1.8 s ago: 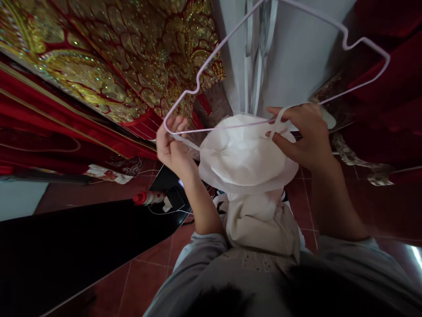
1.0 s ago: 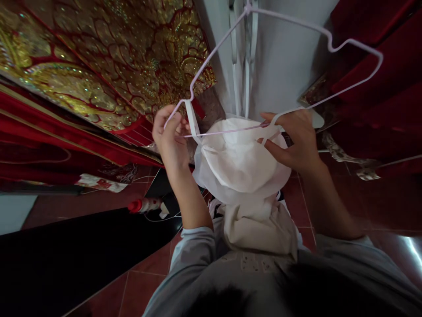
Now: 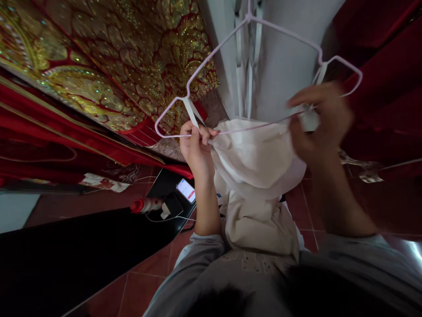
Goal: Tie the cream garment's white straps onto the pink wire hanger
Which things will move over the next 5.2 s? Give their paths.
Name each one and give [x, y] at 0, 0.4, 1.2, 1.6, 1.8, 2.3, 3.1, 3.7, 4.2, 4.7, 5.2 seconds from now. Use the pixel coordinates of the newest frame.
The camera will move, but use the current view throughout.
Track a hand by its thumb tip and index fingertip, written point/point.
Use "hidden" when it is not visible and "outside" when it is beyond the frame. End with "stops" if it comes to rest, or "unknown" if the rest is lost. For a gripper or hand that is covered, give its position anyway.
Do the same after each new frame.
pink wire hanger: [254, 75] [255, 77] [258, 75] [259, 75] [258, 73] [254, 77] [257, 78] [249, 75] [245, 73] stops
cream garment with white straps: [256, 172] [251, 175] [247, 172] [247, 173] [250, 171] [249, 175] [251, 176] [251, 175] [258, 172] stops
left hand: [195, 121]/[198, 129] [215, 156]/[213, 143] [179, 129]/[184, 130] [176, 123]/[184, 132] [175, 122]/[181, 132] [188, 129]/[187, 133] [193, 127]/[172, 106] [191, 121]/[196, 124] [196, 125]/[197, 127] [187, 122]/[190, 130] [188, 122]/[192, 126]
right hand: [289, 117]/[283, 96] [256, 135]/[250, 137] [267, 131]/[262, 126] [304, 102]/[298, 82] [340, 77]/[387, 19] [259, 135]/[257, 126] [263, 130]/[266, 104] [258, 137]/[256, 122] [297, 88]/[306, 71] [290, 94]/[306, 80] [276, 98]/[297, 81]

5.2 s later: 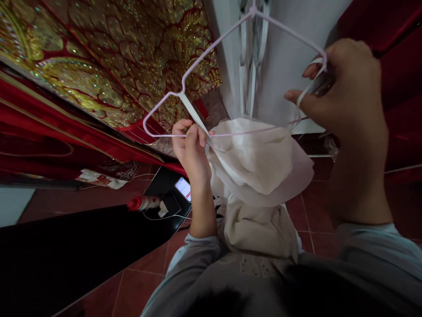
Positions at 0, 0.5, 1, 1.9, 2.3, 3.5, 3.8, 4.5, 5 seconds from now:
pink wire hanger: [247, 75] [250, 78] [252, 74] [244, 74] [248, 73] [267, 73] stops
cream garment with white straps: [256, 176] [252, 178] [247, 176] [249, 176] [254, 173] [245, 177] [242, 178] stops
left hand: [189, 121]/[193, 125] [197, 132]/[193, 130] [182, 142]/[189, 142] [202, 120]/[201, 123] [198, 119]/[201, 126] [192, 140]/[202, 138] [168, 118]/[162, 109] [187, 98]/[184, 122] [184, 103]/[189, 100]
right hand: [280, 99]/[302, 82] [252, 144]/[249, 134] [258, 136]/[253, 130] [309, 97]/[303, 93] [366, 54]/[387, 33] unknown

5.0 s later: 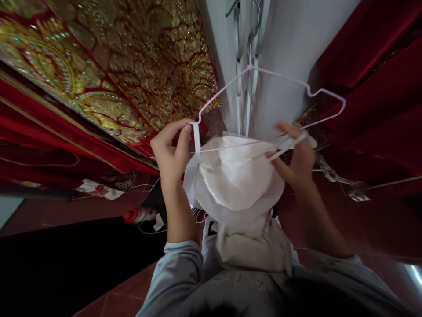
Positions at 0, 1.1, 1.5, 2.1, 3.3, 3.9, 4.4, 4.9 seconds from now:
pink wire hanger: [256, 106] [245, 105] [248, 105] [247, 106] [244, 108] [243, 109] [236, 109] [241, 109]
cream garment with white straps: [237, 189] [240, 190] [240, 189] [242, 192] [247, 195] [250, 193] [236, 191] [237, 186]
left hand: [189, 125]/[194, 123] [202, 143]/[207, 146] [164, 144]/[175, 137] [194, 142]/[205, 143] [203, 141]/[204, 145] [207, 141]/[206, 144] unknown
right hand: [270, 152]/[283, 123] [246, 153]/[237, 142] [247, 156]/[239, 146] [251, 159]/[245, 148] [304, 132]/[313, 116] [258, 152]/[258, 145] [244, 160]/[243, 150] [248, 162]/[247, 152]

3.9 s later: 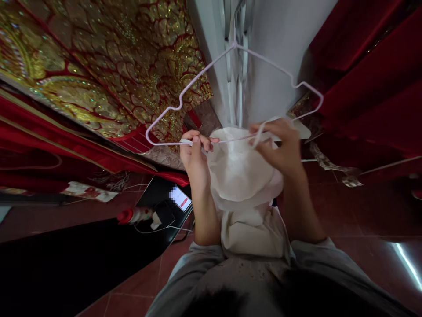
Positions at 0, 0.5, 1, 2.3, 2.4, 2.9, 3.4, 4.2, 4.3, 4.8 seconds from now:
cream garment with white straps: [245, 185] [231, 184] [232, 178] [239, 183] [243, 183] [243, 183] [243, 185] [232, 181] [233, 179] [238, 184]
right hand: [252, 141]/[253, 134] [238, 151]/[237, 141] [243, 152]/[242, 142] [262, 139]/[265, 126] [309, 123]/[317, 109] [275, 101]/[283, 99] [239, 148]/[232, 140] [242, 144]/[235, 138] [242, 144]/[235, 137] [281, 125]/[295, 100]

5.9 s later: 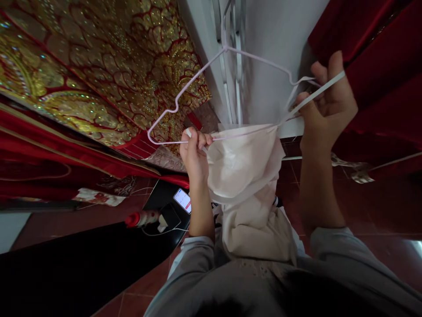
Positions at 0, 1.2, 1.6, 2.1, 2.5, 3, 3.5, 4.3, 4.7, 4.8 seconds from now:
pink wire hanger: [231, 94] [229, 93] [233, 93] [237, 93] [237, 92] [240, 89] [242, 87] [236, 91] [234, 96] [234, 96]
cream garment with white straps: [244, 183] [249, 185] [236, 184] [235, 185] [240, 183] [253, 174] [246, 179] [238, 185] [241, 184] [242, 182]
left hand: [195, 124]/[194, 136] [197, 129]/[191, 130] [160, 149]/[161, 143] [188, 116]/[184, 128] [164, 124]/[175, 127] [183, 130]/[185, 135] [187, 130]/[186, 134] [182, 149]/[190, 152] [161, 137]/[159, 129] [164, 138]/[155, 128]
right hand: [293, 100]/[321, 58] [292, 130]/[305, 106] [244, 143]/[242, 125] [247, 143]/[248, 123] [246, 144]/[246, 125] [323, 85]/[329, 66] [261, 121]/[259, 114] [242, 140]/[235, 137] [243, 143]/[237, 141] [244, 142]/[237, 141]

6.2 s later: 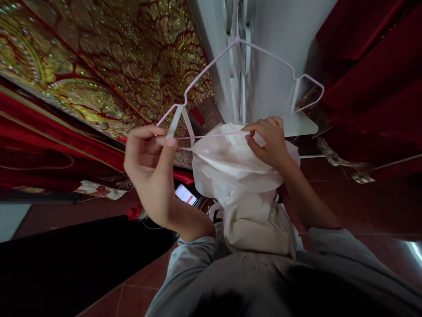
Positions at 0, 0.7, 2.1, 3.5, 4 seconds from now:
pink wire hanger: [239, 88] [239, 86] [251, 85] stops
left hand: [182, 135]/[169, 132] [174, 127]/[178, 129] [188, 133]/[188, 136] [186, 139]/[182, 134] [199, 126]/[178, 109]
right hand: [247, 136]/[242, 134] [256, 137]/[255, 120] [290, 123]/[291, 133] [253, 135]/[247, 130] [254, 135]/[249, 133]

